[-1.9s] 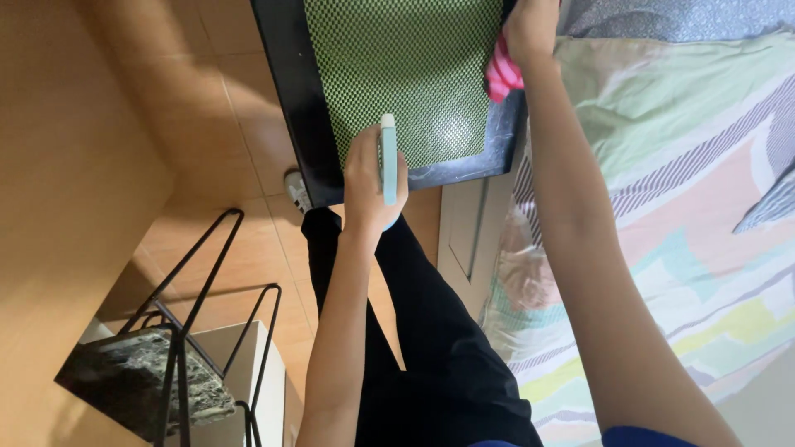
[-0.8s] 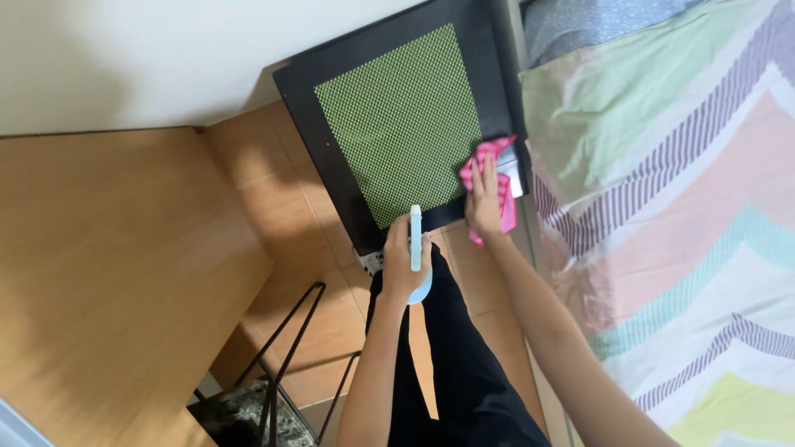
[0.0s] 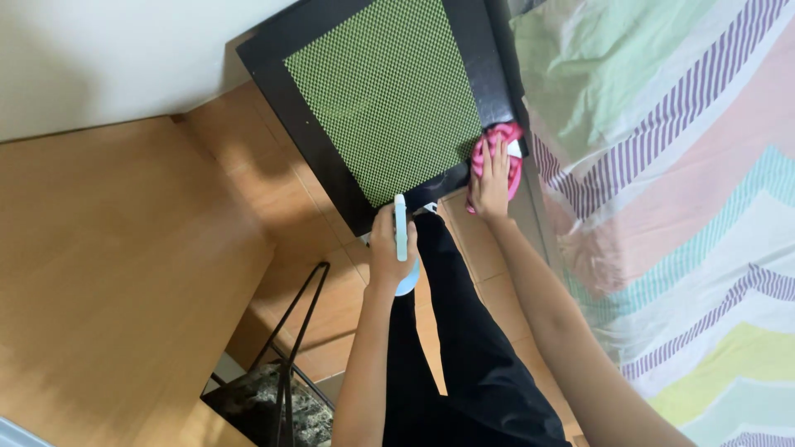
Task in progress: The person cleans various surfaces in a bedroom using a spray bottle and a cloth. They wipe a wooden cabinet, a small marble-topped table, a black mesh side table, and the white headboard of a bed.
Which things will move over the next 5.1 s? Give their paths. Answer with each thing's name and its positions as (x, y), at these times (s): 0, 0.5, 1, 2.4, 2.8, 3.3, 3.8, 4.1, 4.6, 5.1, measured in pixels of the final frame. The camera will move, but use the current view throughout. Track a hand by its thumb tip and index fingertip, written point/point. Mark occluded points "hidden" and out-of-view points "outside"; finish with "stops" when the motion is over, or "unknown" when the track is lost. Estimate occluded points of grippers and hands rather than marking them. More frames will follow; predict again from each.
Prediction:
light blue spray bottle: (404, 250) (403, 246) (401, 231) (417, 337) (411, 333) (402, 336) (401, 322) (419, 318) (441, 322) (441, 325)
pink striped cloth: (496, 161) (490, 91) (477, 46) (432, 176) (415, 178) (419, 154) (482, 150) (464, 152) (434, 207) (536, 170)
left hand: (409, 221)/(398, 204) (408, 218)/(401, 202) (406, 207)/(394, 192) (412, 317)/(398, 305) (407, 320)/(393, 310) (398, 322)/(385, 312) (400, 308)/(386, 299) (420, 304)/(408, 293) (441, 307)/(431, 297) (443, 312)/(432, 300)
right hand: (473, 163)/(485, 131) (461, 105)/(468, 69) (428, 27)/(440, 32) (423, 186)/(424, 164) (413, 193)/(395, 182) (407, 164)/(393, 157) (486, 155)/(455, 161) (478, 159)/(449, 156) (450, 213)/(441, 207) (537, 201)/(529, 182)

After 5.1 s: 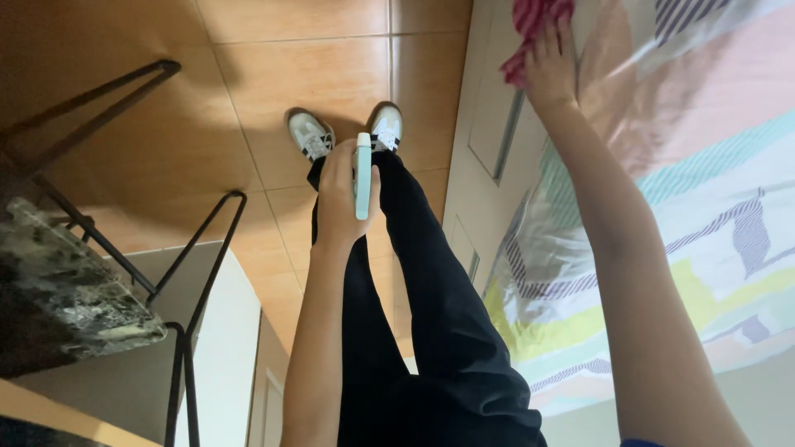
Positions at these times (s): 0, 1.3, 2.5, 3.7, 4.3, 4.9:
light blue spray bottle: (363, 187) (355, 190) outside outside hidden hidden
pink striped cloth: (534, 31) hidden outside (615, 324) outside outside
left hand: (372, 168)/(359, 143) (367, 167)/(354, 140) outside/(510, 428) unknown

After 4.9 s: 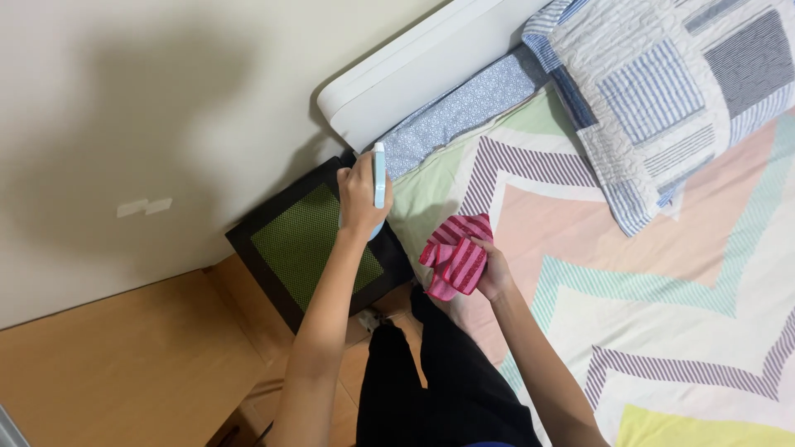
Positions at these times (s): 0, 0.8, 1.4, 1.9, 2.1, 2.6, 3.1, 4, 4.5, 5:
light blue spray bottle: (375, 195) (390, 168) (360, 190) (359, 194) (358, 190) (385, 204) (390, 218) (365, 190) (391, 181) (360, 224)
pink striped cloth: (456, 255) (458, 230) (480, 94) (474, 135) (482, 137) (483, 151) (478, 169) (464, 163) (467, 155) (434, 88)
left hand: (385, 174)/(378, 157) (412, 151)/(406, 130) (372, 169)/(364, 155) (374, 176)/(363, 159) (375, 171)/(360, 150) (389, 183)/(381, 165) (395, 199)/(387, 177) (377, 169)/(367, 157) (415, 165)/(406, 147) (364, 200)/(351, 184)
right hand: (475, 238)/(464, 230) (476, 216)/(464, 210) (493, 80)/(485, 72) (493, 124)/(482, 116) (502, 126)/(489, 118) (503, 140)/(493, 132) (498, 162)/(487, 155) (483, 152)/(472, 144) (488, 142)/(476, 134) (460, 76)/(454, 62)

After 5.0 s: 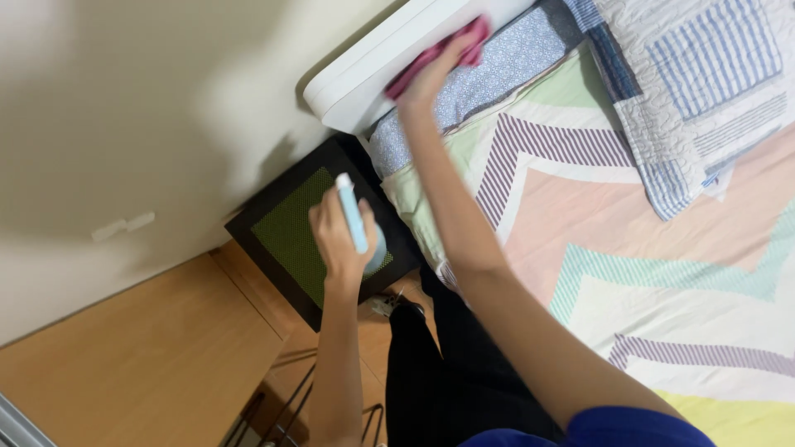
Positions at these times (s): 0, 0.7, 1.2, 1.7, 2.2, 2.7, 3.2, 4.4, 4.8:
light blue spray bottle: (360, 231) (339, 296) (334, 319) (329, 312) (343, 312) (372, 281) (373, 272) (348, 320) (373, 383)
pink striped cloth: (439, 58) (399, 94) (451, 61) (370, 80) outside (328, 106) hidden (408, 158) (418, 356)
left hand: (362, 203)/(347, 186) (333, 273)/(317, 256) (324, 292)/(304, 277) (319, 290)/(300, 276) (336, 288)/(317, 270) (366, 259)/(351, 240) (367, 252)/(352, 235) (339, 294)/(322, 274) (386, 369)/(387, 342)
right hand: (470, 43)/(463, 22) (407, 86)/(425, 60) (476, 38)/(472, 27) (345, 102)/(367, 79) outside (338, 135)/(322, 128) unknown

